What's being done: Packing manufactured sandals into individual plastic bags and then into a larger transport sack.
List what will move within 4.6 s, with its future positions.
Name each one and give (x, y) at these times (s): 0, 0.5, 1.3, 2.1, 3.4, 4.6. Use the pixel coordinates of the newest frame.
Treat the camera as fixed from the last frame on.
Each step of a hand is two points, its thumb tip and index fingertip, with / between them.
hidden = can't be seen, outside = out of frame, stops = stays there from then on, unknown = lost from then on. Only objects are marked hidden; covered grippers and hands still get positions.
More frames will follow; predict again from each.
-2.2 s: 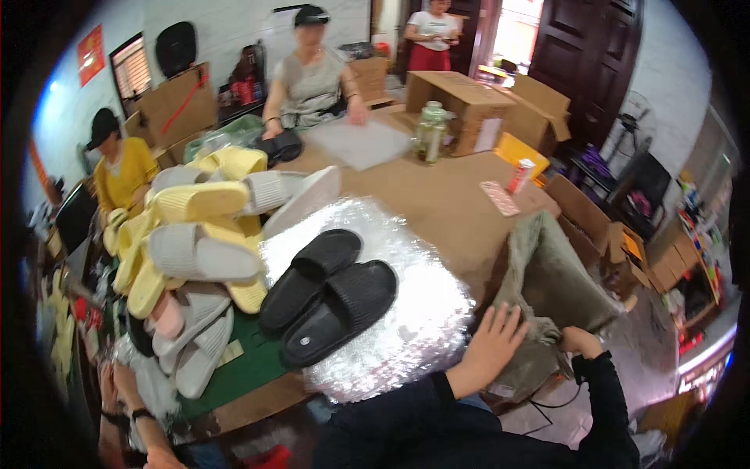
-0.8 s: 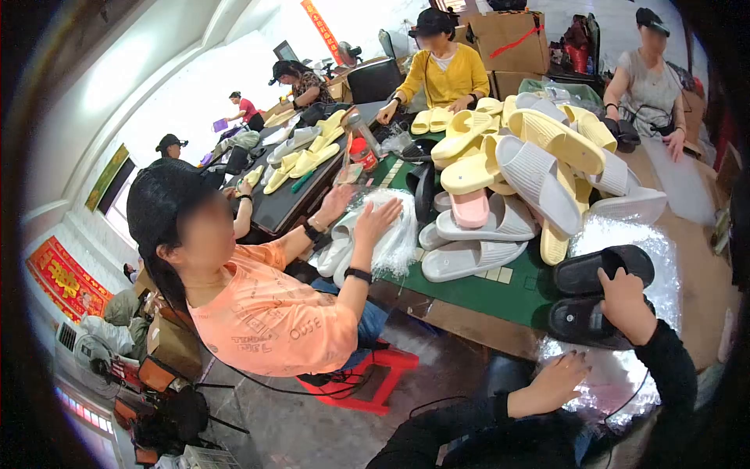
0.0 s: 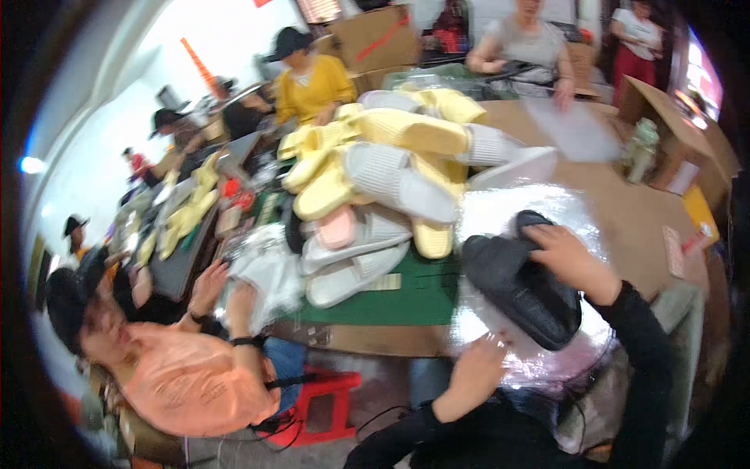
pair of black sandals: (527, 279) (535, 277) (568, 377) (578, 335) (551, 270) (545, 247)
clear plastic bag: (530, 287) (530, 287) (537, 274) (544, 262) (545, 277) (543, 269)
left hand: (506, 369)/(505, 347) (504, 370)/(512, 344) (502, 349)/(496, 330) (510, 308)/(518, 289) (516, 348)/(498, 310) (508, 345)/(508, 335)
right hand: (546, 266)/(535, 258) (525, 303)/(518, 282) (594, 405)/(584, 391) (582, 369)/(583, 351) (535, 297)/(548, 261) (526, 351)/(520, 336)

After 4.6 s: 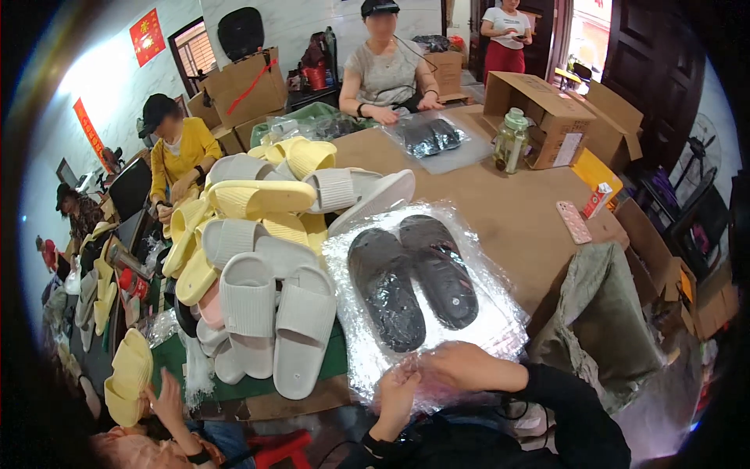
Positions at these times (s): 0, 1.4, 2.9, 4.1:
pair of black sandals: (412, 279) (512, 216) stops
pair of light gray sandals: (278, 319) (278, 319) (400, 297) (397, 297)
clear plastic bag: (420, 299) (516, 229) stops
left hand: (418, 372)/(416, 362) (438, 380)/(426, 354) (367, 309)/(376, 282) (434, 395)/(432, 370)
right hand: (434, 376)/(423, 364) (473, 318)/(451, 307) (450, 366)/(437, 351) (457, 335)/(466, 324)

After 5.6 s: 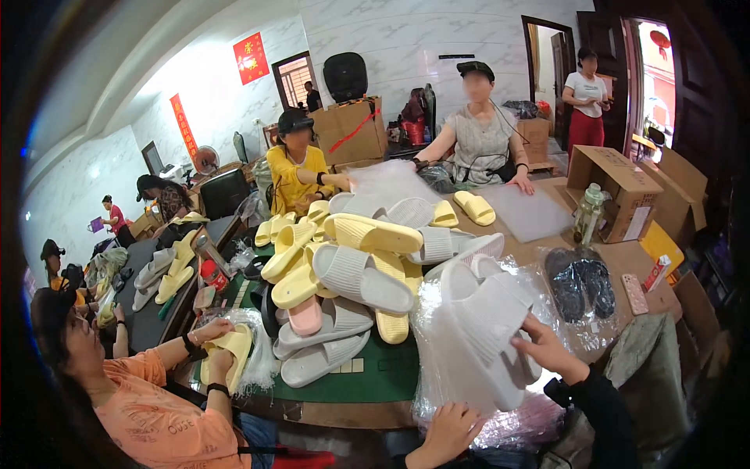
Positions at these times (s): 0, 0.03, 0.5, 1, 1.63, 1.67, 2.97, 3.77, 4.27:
pair of light gray sandals: (486, 325) (490, 325) (495, 408) (516, 424) (518, 426) (518, 426) (541, 403) (512, 346) (506, 346)
clear plastic bag: (486, 358) (486, 358) (496, 329) (516, 333) (508, 337) (508, 336) (489, 333) (508, 350) (499, 351)
left hand: (478, 431)/(478, 413) (480, 430)/(479, 409) (502, 421)/(504, 394) (508, 416)/(517, 394) (487, 403)/(492, 390) (486, 402)/(491, 390) (465, 381)/(469, 373) (492, 408)/(481, 373) (465, 403)/(458, 385)
right hand: (511, 348)/(507, 324) (516, 347)/(511, 322) (538, 430)/(511, 402) (556, 446)/(527, 424) (555, 453)/(519, 433) (556, 453)/(519, 433) (556, 422)/(560, 409) (515, 365)/(519, 352) (490, 354)/(502, 336)

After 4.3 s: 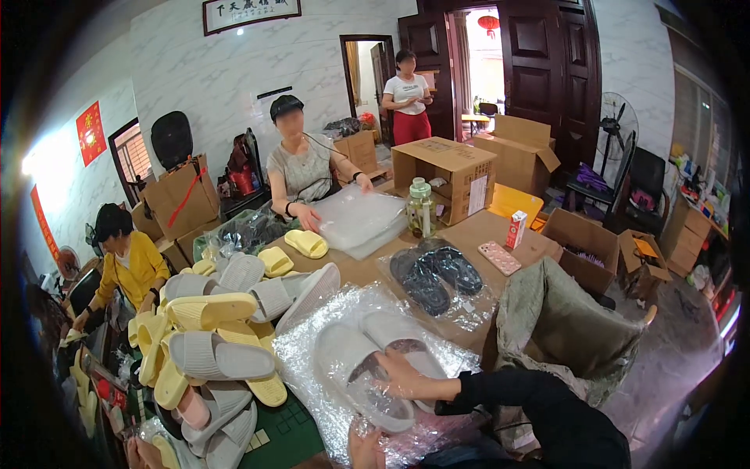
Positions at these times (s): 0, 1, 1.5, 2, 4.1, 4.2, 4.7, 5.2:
pair of light gray sandals: (382, 366) (372, 356) (360, 352) (366, 375) (434, 271) stops
pair of yellow sandals: (162, 451) (162, 451) (162, 451) (162, 451) (168, 349) (167, 348) (193, 356) (370, 357)
clear plastic bag: (377, 373) (385, 365) (376, 363) (378, 381) (438, 280) stops
left hand: (378, 430)/(363, 416) (399, 429)/(383, 409) (392, 429)/(390, 417) (421, 444)/(422, 429) (157, 337)/(154, 326) (157, 337)/(154, 326) (177, 360)/(161, 335) (343, 365)/(316, 345)
right hand: (370, 380)/(373, 358) (441, 402)/(409, 388) (430, 445)/(402, 426) (425, 403)/(394, 394) (416, 434)/(396, 417) (415, 434)/(396, 417) (414, 435)/(396, 420) (417, 431)/(395, 413)

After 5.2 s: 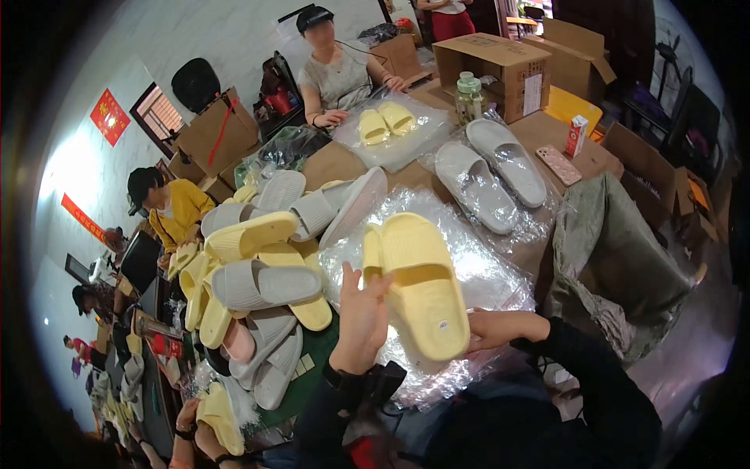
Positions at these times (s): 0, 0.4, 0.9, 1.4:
pair of yellow sandals: (415, 281) (430, 266) (428, 252) (425, 258)
left hand: (390, 282)/(362, 259) (442, 360)/(428, 331) (452, 366)/(445, 343) (452, 359)/(447, 337)
right hand: (465, 356)/(444, 334) (480, 333)/(460, 309) (479, 258)/(474, 222) (443, 280)/(430, 268)

